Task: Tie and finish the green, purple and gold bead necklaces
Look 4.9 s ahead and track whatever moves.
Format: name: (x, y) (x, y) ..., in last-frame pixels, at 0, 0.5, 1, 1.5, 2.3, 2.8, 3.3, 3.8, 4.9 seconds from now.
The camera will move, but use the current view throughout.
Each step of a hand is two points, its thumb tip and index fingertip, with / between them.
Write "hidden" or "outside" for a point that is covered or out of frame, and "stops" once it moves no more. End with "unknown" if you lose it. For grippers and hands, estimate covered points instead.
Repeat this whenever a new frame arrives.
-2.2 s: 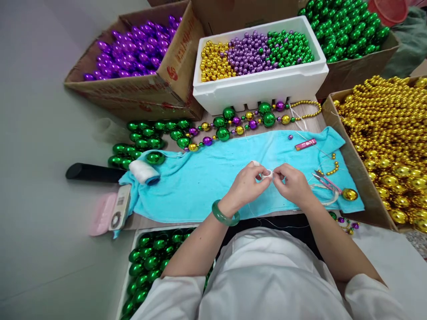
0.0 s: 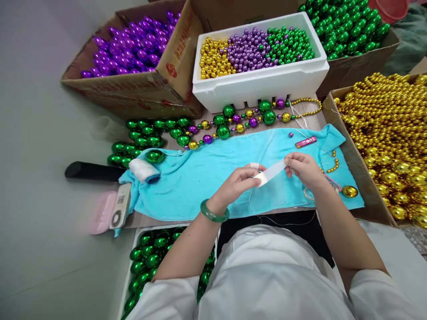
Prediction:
small white tape roll: (261, 179) (263, 190) (262, 188) (266, 182) (278, 178) (274, 174) (270, 178) (274, 175) (274, 182)
left hand: (264, 180)/(259, 189) (278, 178)/(275, 173) (273, 168)/(276, 174) (271, 168)/(275, 167) (274, 168)/(280, 167) (278, 173)/(278, 156) (273, 168)/(273, 151) (272, 170)/(271, 151) (279, 185)/(275, 157)
right hand: (284, 161)/(285, 164) (275, 169)/(276, 173) (292, 156)/(283, 158) (304, 160)/(274, 151) (297, 155)/(277, 147) (276, 171)/(277, 148) (275, 170)/(277, 144) (281, 162)/(274, 147) (291, 177)/(281, 148)

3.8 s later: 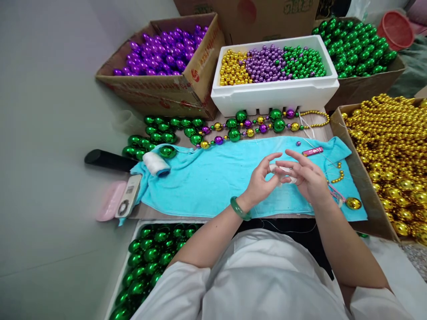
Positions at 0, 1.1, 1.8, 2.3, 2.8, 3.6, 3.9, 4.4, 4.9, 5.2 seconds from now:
small white tape roll: (284, 178) (282, 184) (282, 171) (275, 155) (274, 159) (275, 177) (278, 166) (276, 170) (269, 172) (264, 175)
left hand: (282, 173)/(281, 155) (288, 188)/(284, 161) (290, 183)/(287, 166) (284, 163)/(275, 147) (283, 161)/(280, 152) (282, 187)/(285, 163) (285, 172)/(284, 149) (282, 185)/(281, 149) (274, 185)/(272, 154) (270, 183)/(268, 156)
right hand: (292, 166)/(285, 152) (300, 181)/(292, 153) (284, 177)/(285, 150) (278, 184)/(280, 155) (277, 180)/(308, 148) (289, 175)/(295, 143) (288, 175)/(286, 148) (285, 180)/(276, 149) (289, 167)/(287, 150) (284, 172)/(285, 161)

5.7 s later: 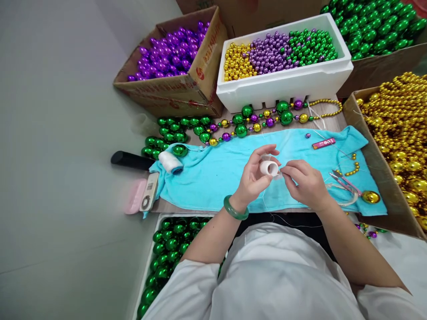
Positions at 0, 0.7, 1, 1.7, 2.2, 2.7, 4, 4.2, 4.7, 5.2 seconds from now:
small white tape roll: (270, 168) (269, 166) (269, 165) (273, 187) (279, 186) (279, 186) (286, 179) (286, 178) (286, 174) (286, 170)
left hand: (277, 177)/(274, 148) (276, 177)/(275, 146) (274, 174)/(273, 144) (275, 174)/(276, 156) (283, 171)/(282, 175) (288, 175)/(283, 176) (290, 170)/(291, 166) (291, 166)/(290, 167) (295, 174)/(294, 173) (291, 169)/(283, 152)
right hand: (286, 175)/(279, 173) (283, 180)/(277, 178) (282, 181)/(278, 183) (289, 168)/(290, 169) (285, 174)/(283, 166) (290, 164)/(291, 168) (305, 163)/(290, 149) (299, 165)/(287, 148) (293, 161)/(294, 141) (293, 161)/(298, 134)

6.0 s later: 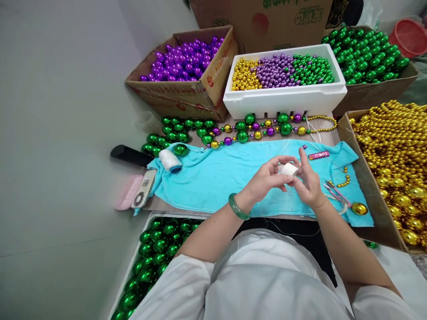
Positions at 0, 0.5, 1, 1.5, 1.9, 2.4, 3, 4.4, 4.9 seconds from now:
small white tape roll: (289, 171) (288, 169) (285, 165) (283, 170) (289, 178) (293, 176) (289, 162) (290, 173) (288, 178)
left hand: (296, 177)/(295, 162) (292, 162)/(284, 152) (290, 173)/(288, 157) (286, 182)/(288, 161) (288, 189)/(298, 170) (296, 189)/(298, 163) (294, 162)/(291, 154) (293, 165)/(295, 168) (298, 182)/(294, 161)
right hand: (292, 179)/(302, 150) (289, 175)/(307, 148) (284, 177)/(303, 148) (285, 182)/(306, 149) (293, 175)/(313, 147) (297, 171)/(316, 144) (292, 178)/(314, 149) (298, 164)/(309, 141) (306, 161)/(322, 138)

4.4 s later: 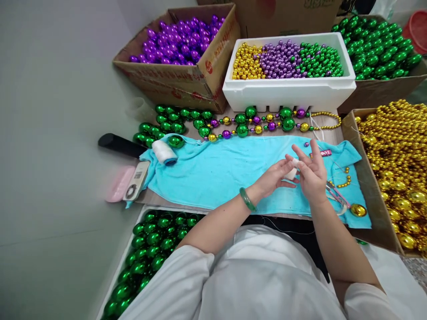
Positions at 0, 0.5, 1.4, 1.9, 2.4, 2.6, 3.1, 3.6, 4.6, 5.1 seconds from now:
small white tape roll: (291, 172) (289, 178) (292, 164) (297, 162) (293, 170) (294, 171) (327, 185) (373, 192) (308, 177) (290, 173)
pink-handled thread snips with loop: (337, 195) (337, 195) (337, 195) (337, 195) (337, 195) (337, 195) (342, 193) (346, 191) (307, 159) (276, 153)
left hand: (295, 164)/(297, 167) (299, 182)/(296, 160) (296, 156)/(291, 157) (283, 161)/(284, 163) (285, 173)/(288, 159) (291, 176)/(293, 167) (318, 192)/(327, 179) (346, 198)/(341, 198) (303, 165)/(300, 159) (271, 175)/(278, 160)
right hand: (300, 163)/(314, 139) (309, 160)/(328, 137) (292, 174)/(318, 142) (319, 161)/(317, 142) (331, 159)/(303, 145) (329, 160)/(301, 149) (353, 173)/(341, 167) (400, 182)/(392, 177) (317, 160)/(307, 163) (298, 157)/(292, 157)

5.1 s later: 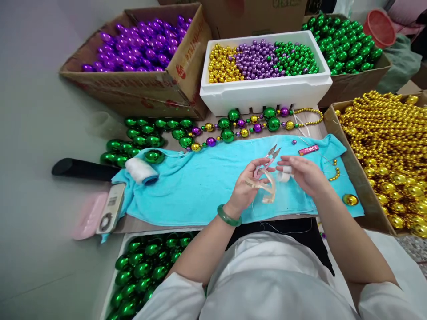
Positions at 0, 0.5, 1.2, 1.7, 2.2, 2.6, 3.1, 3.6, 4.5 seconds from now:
small white tape roll: (284, 176) (277, 172) (282, 170) (277, 168) (287, 171) (279, 175) (274, 176) (273, 168) (275, 174)
pink-handled thread snips with loop: (267, 160) (278, 164) (240, 167) (248, 175) (245, 176) (247, 179) (252, 171) (248, 171) (229, 170)
left hand: (265, 181)/(269, 164) (252, 172)/(257, 163) (251, 158)/(261, 167) (267, 177)/(262, 163) (274, 174)/(269, 168) (276, 178)/(271, 172) (276, 174)/(272, 167) (274, 173)/(274, 167) (253, 169)/(260, 170)
right hand: (289, 159)/(283, 159) (285, 153)/(275, 158) (310, 137)/(289, 148) (313, 142)/(287, 142) (325, 138)/(300, 150) (323, 151)/(294, 158) (305, 164)/(286, 153) (290, 161)/(286, 146) (297, 158)/(288, 138)

